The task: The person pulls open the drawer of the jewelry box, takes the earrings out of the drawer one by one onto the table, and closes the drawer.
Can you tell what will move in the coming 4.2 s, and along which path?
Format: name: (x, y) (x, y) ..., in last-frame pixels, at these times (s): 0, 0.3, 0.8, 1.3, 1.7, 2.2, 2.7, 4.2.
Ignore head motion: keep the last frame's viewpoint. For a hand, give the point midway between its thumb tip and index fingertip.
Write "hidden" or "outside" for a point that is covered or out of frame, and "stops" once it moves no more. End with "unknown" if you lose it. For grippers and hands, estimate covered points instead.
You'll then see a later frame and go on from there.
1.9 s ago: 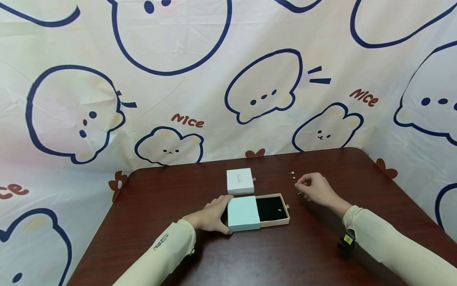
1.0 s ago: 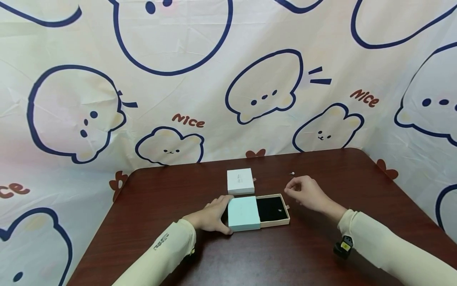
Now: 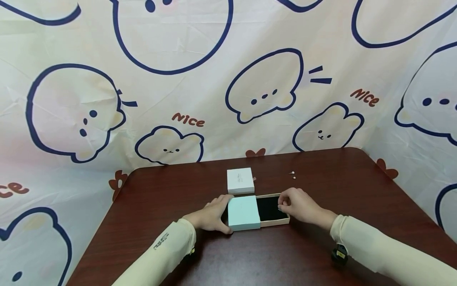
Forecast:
small silver stud earring: (279, 210) (279, 210) (279, 210) (280, 210) (280, 209) (280, 208) (280, 207) (286, 197)
right hand: (275, 207) (276, 208) (277, 210) (279, 211) (279, 211) (278, 210) (278, 208) (283, 199)

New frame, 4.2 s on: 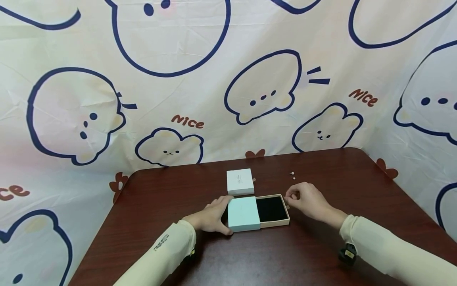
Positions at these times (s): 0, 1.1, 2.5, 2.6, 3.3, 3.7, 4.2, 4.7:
small silver stud earring: (285, 198) (299, 193) (302, 196) (302, 196) hidden hidden hidden hidden
right hand: (283, 200) (296, 194) (299, 197) (299, 197) (296, 195) (287, 202) (282, 207) (282, 209)

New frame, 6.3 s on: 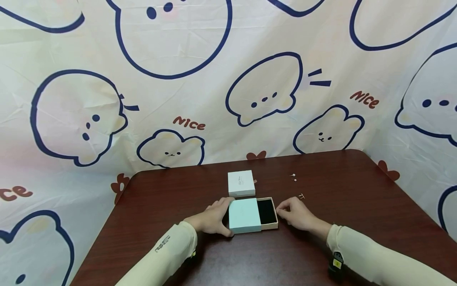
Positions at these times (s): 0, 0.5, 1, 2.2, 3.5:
right hand: (271, 213) (267, 213) (264, 213) (258, 214) (256, 214)

